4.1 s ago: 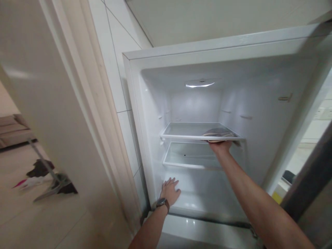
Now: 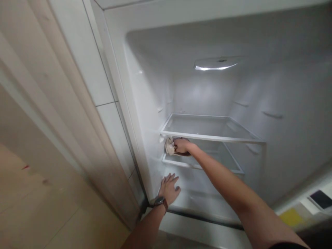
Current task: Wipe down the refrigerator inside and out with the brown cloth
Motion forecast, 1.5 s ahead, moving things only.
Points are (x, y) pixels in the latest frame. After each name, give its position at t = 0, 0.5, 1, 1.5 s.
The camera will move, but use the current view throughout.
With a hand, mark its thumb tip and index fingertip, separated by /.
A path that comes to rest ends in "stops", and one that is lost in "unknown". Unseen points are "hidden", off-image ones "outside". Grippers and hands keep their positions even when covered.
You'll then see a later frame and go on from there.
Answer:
brown and beige patterned cloth: (175, 147) (183, 150) stops
right hand: (178, 152)/(176, 150) (199, 190)/(198, 186) (206, 192)/(205, 183) (201, 190)/(204, 180)

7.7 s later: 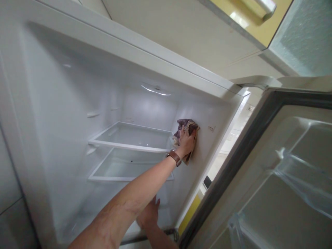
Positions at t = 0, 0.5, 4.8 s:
brown and beige patterned cloth: (187, 137) (183, 138) (150, 138)
left hand: (194, 131)/(191, 124) (188, 128)/(185, 124) (113, 211)/(121, 199)

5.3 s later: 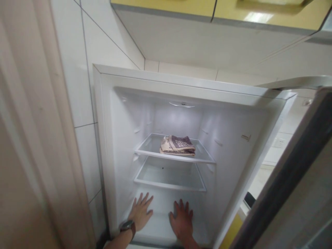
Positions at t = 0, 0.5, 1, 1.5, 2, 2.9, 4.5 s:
right hand: (173, 214)/(176, 202) (152, 188)/(149, 186) (164, 147)/(170, 141) (169, 144)/(172, 143) stops

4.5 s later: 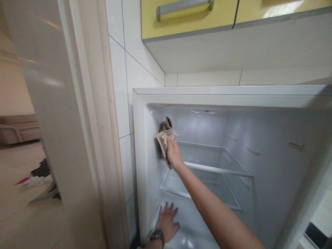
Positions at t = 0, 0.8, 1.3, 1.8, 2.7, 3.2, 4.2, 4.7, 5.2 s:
brown and beige patterned cloth: hidden (167, 128) (189, 123) (284, 109) (255, 94) (238, 114) (185, 120) (173, 121) (198, 135)

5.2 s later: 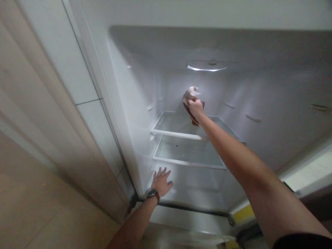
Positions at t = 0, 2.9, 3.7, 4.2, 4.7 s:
brown and beige patterned cloth: (193, 104) (202, 116) stops
right hand: (187, 101)/(186, 101) (196, 117)/(198, 117) (196, 118)/(199, 116) stops

